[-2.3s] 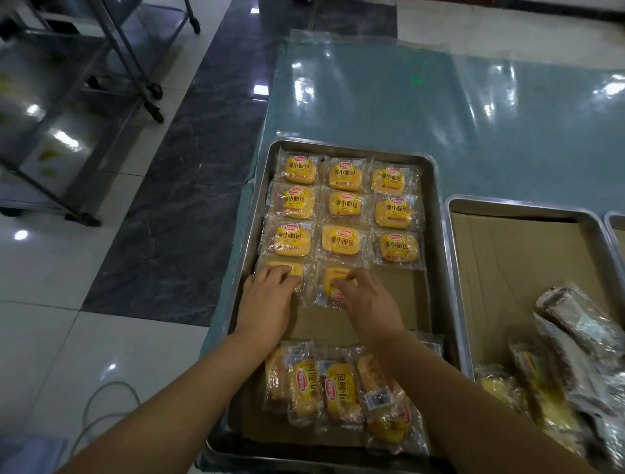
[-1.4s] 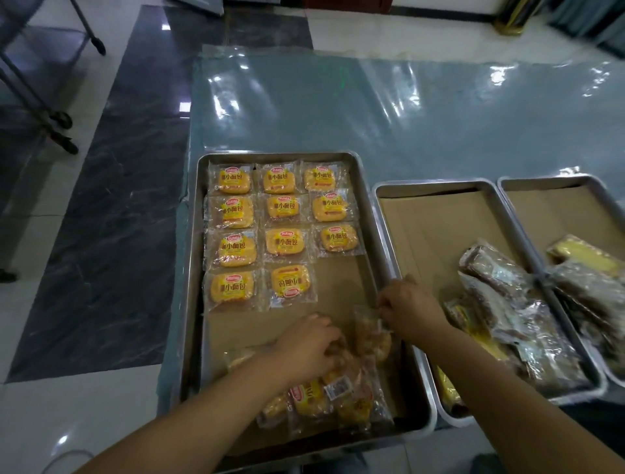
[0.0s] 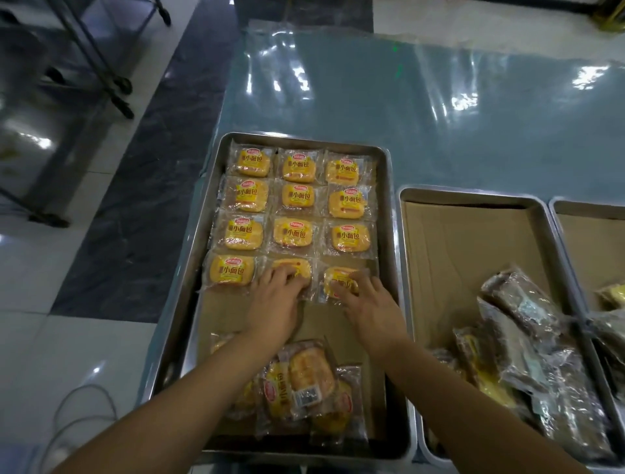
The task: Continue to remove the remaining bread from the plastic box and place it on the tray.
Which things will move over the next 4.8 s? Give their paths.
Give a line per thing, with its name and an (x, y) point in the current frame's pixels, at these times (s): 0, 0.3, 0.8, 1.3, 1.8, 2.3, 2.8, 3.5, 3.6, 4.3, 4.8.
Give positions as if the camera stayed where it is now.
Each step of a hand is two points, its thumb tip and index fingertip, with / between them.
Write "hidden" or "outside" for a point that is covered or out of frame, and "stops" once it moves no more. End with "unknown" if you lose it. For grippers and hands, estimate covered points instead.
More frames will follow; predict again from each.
small bun in yellow-printed wrapper: (227, 366) (227, 366) (227, 366) (219, 374) (202, 308) (223, 321) stops
small bun in yellow-printed wrapper: (244, 393) (244, 393) (244, 393) (247, 390) (271, 341) (289, 330) (281, 324) stops
small bun in yellow-printed wrapper: (276, 389) (276, 389) (276, 389) (276, 389) (276, 389) (276, 389) (276, 389) (278, 385) (258, 392) (225, 384) (227, 384)
small bun in yellow-printed wrapper: (311, 373) (311, 373) (311, 373) (311, 373) (311, 373) (311, 373) (311, 373) (346, 418) (343, 407) (297, 384) (281, 397)
left hand: (288, 302)/(307, 280) (266, 296)/(280, 280) (233, 331)/(238, 328) (218, 344)/(223, 323) (202, 315)/(203, 315) (228, 370)/(238, 340) (236, 366)/(252, 330) (261, 367)/(262, 371) (240, 361)/(245, 366) (244, 396)/(241, 342) (241, 400)/(240, 346)
right hand: (350, 322)/(334, 282) (354, 312)/(336, 278) (278, 356)/(272, 330) (261, 357)/(257, 326) (298, 337)/(301, 337) (315, 337)/(320, 341) (310, 331)/(311, 338) (335, 373)/(339, 372) (340, 361)/(343, 359) (324, 353)/(327, 343) (319, 403)/(310, 413)

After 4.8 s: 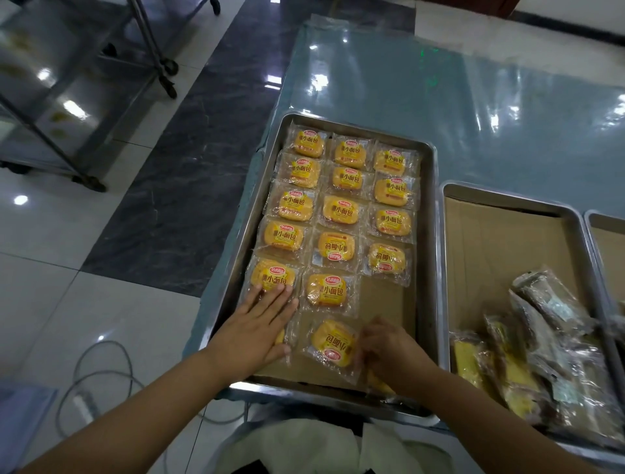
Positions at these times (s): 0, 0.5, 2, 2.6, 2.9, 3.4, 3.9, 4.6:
small bun in yellow-printed wrapper: (273, 334) (254, 330) stops
small bun in yellow-printed wrapper: (383, 380) (387, 373) (393, 304) (397, 301) (385, 300) stops
brown bread slice in clear wrapper: (540, 337) (540, 337) (540, 337) (540, 337) (540, 337) (554, 343) (550, 298) (482, 230)
left hand: (292, 345)/(292, 301) (310, 363)/(318, 330) (365, 338)/(381, 301) (410, 335)/(419, 308) (521, 344)/(529, 316) (566, 346)/(578, 336) (546, 291)/(557, 275) (490, 250)/(505, 214)
right hand: (361, 357)/(353, 364) (373, 344)/(363, 346) (411, 314)/(411, 306) (453, 341)/(445, 330) (570, 361)/(563, 349) (571, 380)/(565, 336) (596, 295)/(587, 307) (575, 309)/(569, 293)

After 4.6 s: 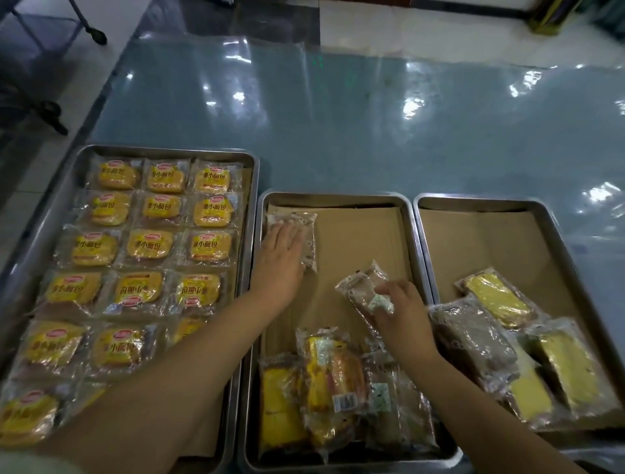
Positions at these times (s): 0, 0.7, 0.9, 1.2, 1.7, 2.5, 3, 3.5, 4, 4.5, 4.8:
brown bread slice in clear wrapper: (369, 295) (363, 259) (350, 250) (349, 248) (337, 234) stops
brown bread slice in clear wrapper: (475, 341) (475, 341) (475, 341) (475, 341) (475, 341) (475, 341) (464, 314) (403, 233) (390, 228) stops
left hand: (298, 260)/(301, 220) (317, 249)/(313, 213) (308, 246)/(308, 211) (308, 248)/(306, 213) (309, 248)/(308, 213) (401, 283)/(403, 263) (447, 286)/(446, 283) (363, 245)/(360, 213) (366, 249)/(360, 215) (363, 250)/(359, 215) (356, 262)/(354, 224)
right hand: (379, 310)/(373, 293) (371, 260)/(373, 267) (369, 252)/(365, 246) (340, 276)/(341, 243) (322, 264)/(330, 227) (472, 297)/(473, 290) (471, 292)/(473, 290) (421, 250)/(413, 226) (387, 254)/(393, 220) (377, 267)/(390, 226) (385, 267)/(395, 228)

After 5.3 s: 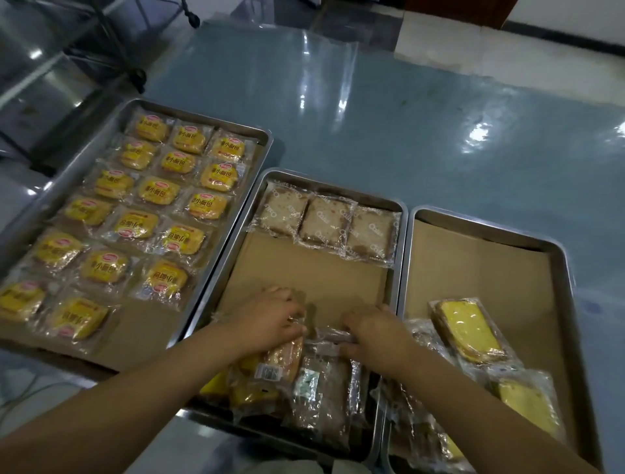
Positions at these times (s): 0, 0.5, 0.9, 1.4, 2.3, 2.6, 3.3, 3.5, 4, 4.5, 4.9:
brown bread slice in clear wrapper: (335, 344) (341, 323) (364, 286) (378, 287) (314, 286) (310, 284) (309, 279) stops
brown bread slice in clear wrapper: (323, 393) (323, 393) (330, 381) (332, 395) (258, 271) (262, 273) (260, 267) stops
brown bread slice in clear wrapper: (417, 370) (417, 370) (417, 370) (417, 370) (417, 370) (417, 370) (417, 370) (417, 369) (415, 364) (401, 318) (349, 297)
left hand: (307, 328)/(307, 310) (314, 346)/(318, 315) (319, 340)/(315, 327) (331, 363)/(329, 353) (223, 300)/(250, 290) (260, 293)/(277, 264) (271, 290)/(287, 257) (295, 311)/(308, 289) (342, 347)/(361, 325) (318, 320)/(334, 299) (322, 304)/(332, 272)
right hand: (337, 340)/(343, 327) (350, 308)/(355, 313) (382, 258)/(385, 262) (399, 270)/(401, 272) (331, 257)/(326, 251) (314, 298)/(314, 271) (341, 299)/(340, 276) (384, 316)/(392, 301) (409, 373)/(454, 368) (410, 313)/(426, 296) (359, 319)/(357, 291)

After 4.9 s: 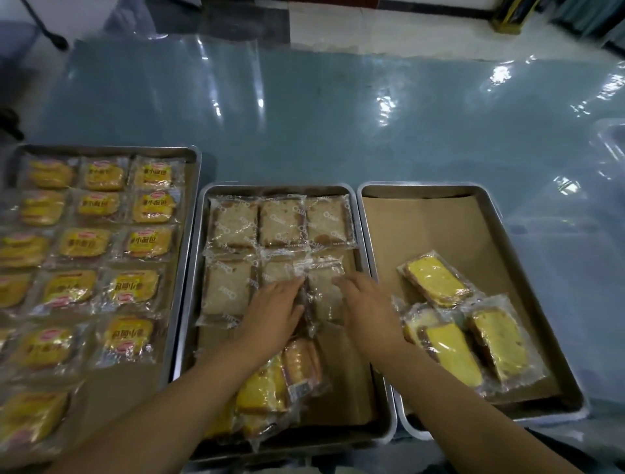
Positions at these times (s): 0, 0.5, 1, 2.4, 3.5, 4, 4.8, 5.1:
small bun in yellow-printed wrapper: (303, 365) (303, 365) (303, 365) (276, 344) (110, 415) stops
brown bread slice in clear wrapper: (327, 286) (331, 279) (334, 280) (332, 274) stops
yellow cake slice in clear wrapper: (264, 386) (264, 386) (264, 386) (264, 386) (264, 386) (262, 372) (300, 364) (320, 360)
left hand: (304, 302)/(304, 268) (304, 303)/(294, 258) (298, 305)/(288, 262) (261, 338)/(266, 328) (91, 411)/(89, 387) (142, 385)/(141, 352) (251, 362)/(260, 308) (250, 382)/(251, 333)
right hand: (343, 303)/(333, 279) (342, 309)/(319, 276) (309, 317)/(328, 268) (279, 334)/(275, 342) (185, 328)/(170, 330) (255, 337)/(241, 341) (282, 361)/(292, 357) (324, 361)/(336, 358)

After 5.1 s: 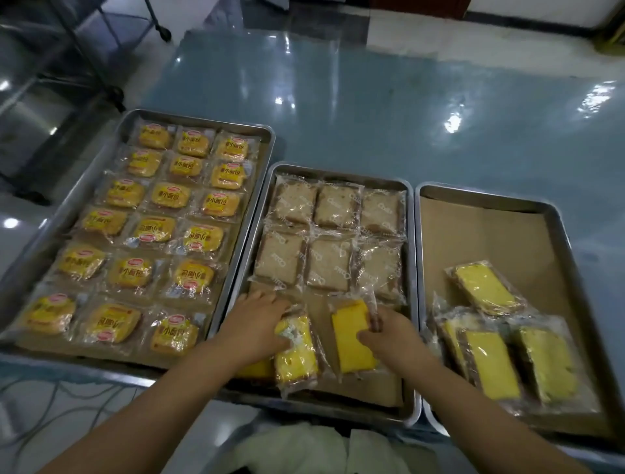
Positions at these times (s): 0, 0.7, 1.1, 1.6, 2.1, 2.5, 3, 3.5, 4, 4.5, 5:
yellow cake slice in clear wrapper: (353, 336) (462, 270) (521, 244) (494, 232) (491, 229) (490, 228) stops
yellow cake slice in clear wrapper: (296, 349) (397, 264) (478, 210) (444, 218) (439, 219) stops
yellow cake slice in clear wrapper: (486, 287) (486, 287) (486, 287) (486, 287) (486, 287) (497, 282) (553, 229) (532, 234) stops
left hand: (289, 338)/(296, 296) (390, 253)/(390, 240) (475, 215)/(479, 211) (444, 245)/(453, 225) (480, 250)/(488, 220) (482, 249)/(489, 222) (480, 251)/(489, 223) (479, 250)/(488, 223) (454, 250)/(457, 230) (394, 289)/(405, 270) (271, 381)/(272, 349)
right hand: (359, 335)/(372, 333) (480, 265)/(476, 262) (536, 253)/(533, 245) (516, 239)/(515, 224) (511, 255)/(517, 255) (508, 282)/(524, 281) (573, 236)/(583, 230) (539, 272)/(532, 239) (521, 267)/(513, 246) (477, 282)/(463, 270) (395, 330)/(379, 321)

